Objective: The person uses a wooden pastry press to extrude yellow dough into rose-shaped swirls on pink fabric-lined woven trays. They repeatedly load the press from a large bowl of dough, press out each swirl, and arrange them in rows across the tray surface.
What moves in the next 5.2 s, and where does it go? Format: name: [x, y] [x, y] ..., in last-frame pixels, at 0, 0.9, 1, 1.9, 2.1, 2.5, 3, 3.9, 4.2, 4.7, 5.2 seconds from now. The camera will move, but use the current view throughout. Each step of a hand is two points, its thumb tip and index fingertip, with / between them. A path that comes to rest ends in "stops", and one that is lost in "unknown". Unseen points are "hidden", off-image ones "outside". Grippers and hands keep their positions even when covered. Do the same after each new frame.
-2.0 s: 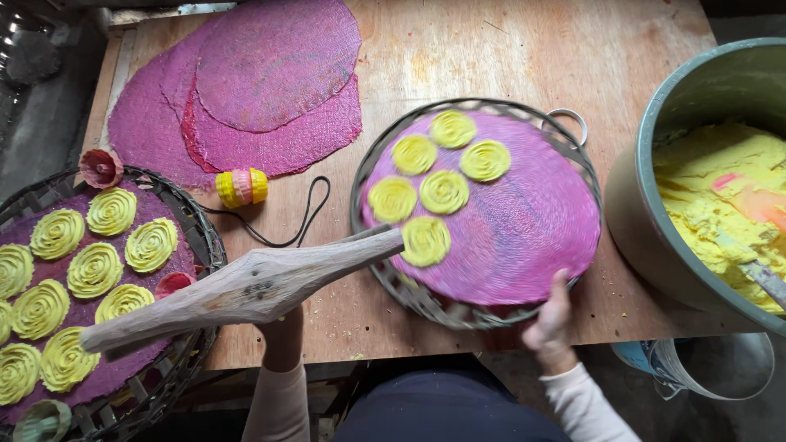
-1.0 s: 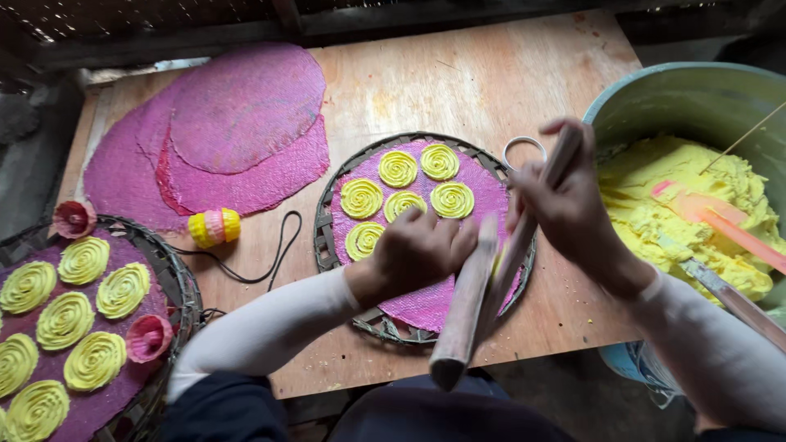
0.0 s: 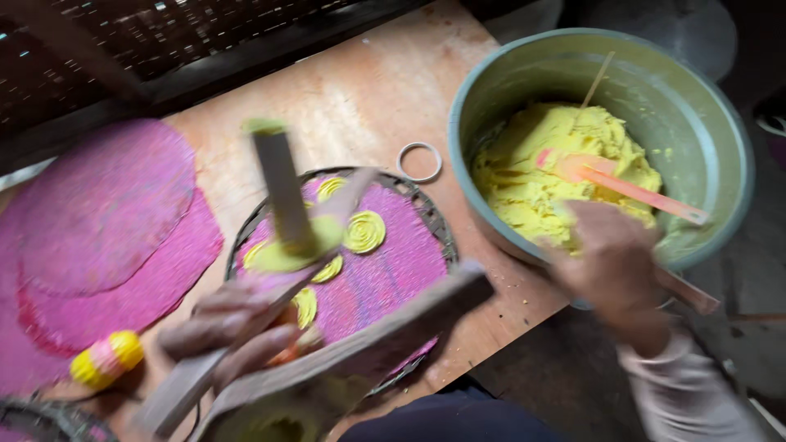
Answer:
wooden press plunger with pale piston: [292, 252] [277, 227] [234, 228] [256, 202] [248, 222] [254, 221] [226, 227] [339, 244] [389, 352] [437, 293] [400, 316]
wooden press barrel with handles and nozzle: [319, 387] [361, 272] [328, 261] [327, 241] [333, 240] [346, 239] [314, 242] [210, 259] [234, 307] [327, 355] [350, 358]
wooden-handled dough knife: [645, 270] [456, 238] [456, 257] [443, 234] [430, 250] [442, 245] [451, 285] [592, 220] [596, 228] stops
left hand: [332, 324]/[302, 318] [339, 222]/[321, 229] [315, 228]/[294, 234] [345, 218]/[350, 231] [354, 216]/[358, 226] [369, 224]/[371, 228] [312, 228]/[318, 223] [242, 236]/[247, 220] [299, 272]/[291, 247] [361, 354]/[345, 333] [380, 351]/[366, 330]
right hand: [528, 244]/[558, 207] [504, 252]/[454, 227] [517, 280]/[468, 249] [471, 272]/[459, 240] [459, 290]/[449, 258] [474, 294]/[468, 262] [481, 317]/[463, 289] [596, 219]/[605, 190] [459, 293]/[389, 297] [435, 342]/[419, 273] [438, 381]/[411, 289]

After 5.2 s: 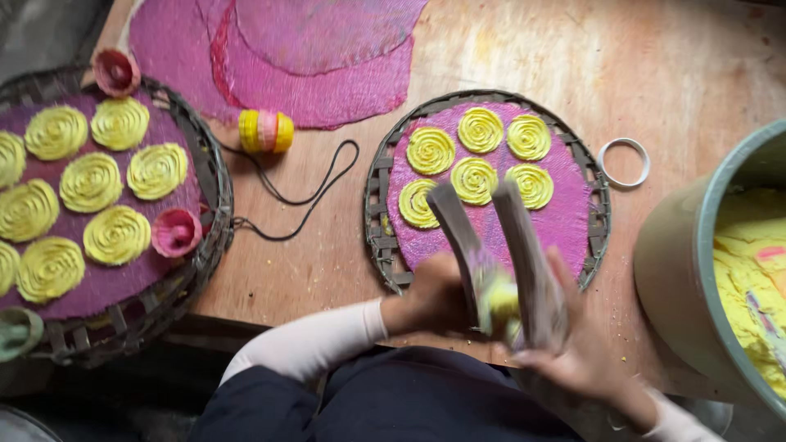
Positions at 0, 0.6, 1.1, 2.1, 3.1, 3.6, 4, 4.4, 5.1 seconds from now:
wooden press plunger with pale piston: [534, 282] [538, 213] [513, 232] [515, 230] [540, 237] [492, 219] [490, 244] [500, 238] [519, 223]
wooden press barrel with handles and nozzle: [476, 282] [494, 234] [474, 241] [461, 234] [483, 238] [440, 217] [448, 248] [457, 239] [473, 221]
left hand: [507, 298]/[511, 273] [385, 93]/[460, 88] [393, 125]/[423, 137] [350, 113]/[396, 109] [387, 124]/[431, 112] [337, 100]/[389, 89] [423, 199]/[425, 183] [427, 229]/[431, 221] [426, 277]/[433, 262]
right hand: [528, 358]/[563, 269] [585, 272]/[569, 295] [562, 270]/[573, 307] [580, 273]/[591, 285] [590, 279]/[609, 296] [526, 257]/[535, 239] [527, 292]/[518, 253] [529, 292]/[523, 265] [542, 283]/[536, 258]

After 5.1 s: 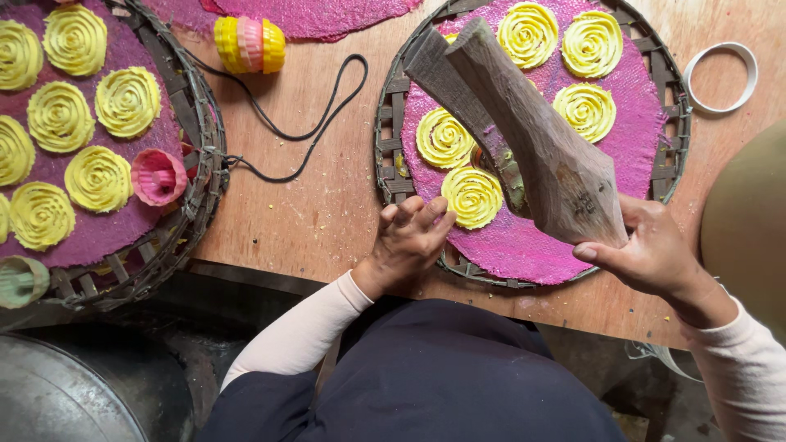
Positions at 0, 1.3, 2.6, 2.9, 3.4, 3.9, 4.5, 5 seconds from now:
wooden press plunger with pale piston: [562, 172] [340, 133] outside [621, 51] outside outside outside outside
wooden press barrel with handles and nozzle: [504, 166] [334, 172] [570, 279] [566, 262] [458, 160] [470, 161] [671, 184] outside
left hand: [443, 229]/[451, 214] [379, 137]/[350, 101] [604, 291]/[652, 273] [488, 187]/[516, 166] [364, 69]/[362, 23] [374, 71]/[392, 32] [661, 135]/[753, 87] outside
right hand: [579, 249]/[576, 215] [480, 219]/[475, 203] [732, 197]/outside outside outside outside outside outside

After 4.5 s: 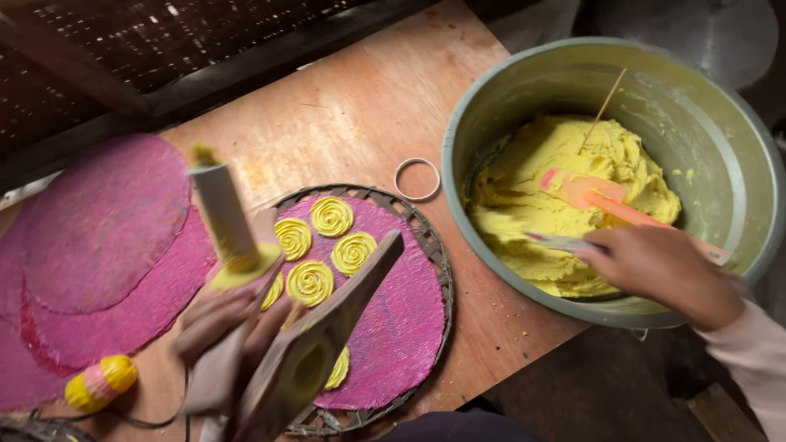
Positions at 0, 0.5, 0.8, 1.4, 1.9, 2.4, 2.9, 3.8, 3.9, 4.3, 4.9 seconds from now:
wooden press plunger with pale piston: [242, 268] [315, 198] [265, 220] [193, 221] [214, 224] [252, 232] [339, 256] [457, 332] [448, 356] [416, 372] [457, 307]
wooden press barrel with handles and nozzle: [309, 362] [364, 251] [349, 286] [273, 232] [290, 247] [328, 262] [233, 254] [333, 371] [338, 378] [389, 384] [389, 291]
wooden-handled dough knife: [583, 247] [560, 268] [491, 263] [494, 294] [402, 307] [435, 282] [613, 291] [613, 291] [613, 291] [613, 291] hidden
left hand: [296, 337]/[281, 309] [378, 223]/[360, 210] [351, 245]/[319, 238] [294, 228]/[280, 211] [299, 230]/[283, 216] [363, 266]/[341, 241] [234, 259]/[252, 219] [344, 365]/[335, 343] [348, 380]/[341, 357] [393, 399]/[384, 388] [266, 426]/[242, 427]
right hand: [582, 256]/[587, 253] [600, 282]/[576, 270] [509, 270]/[498, 265] [535, 317]/[534, 290] [417, 333]/[416, 302] [441, 313]/[442, 271] [579, 272]/[586, 248] [443, 383]/[451, 295] [439, 399]/[442, 314] [413, 438]/[414, 333] [442, 395]/[405, 304]

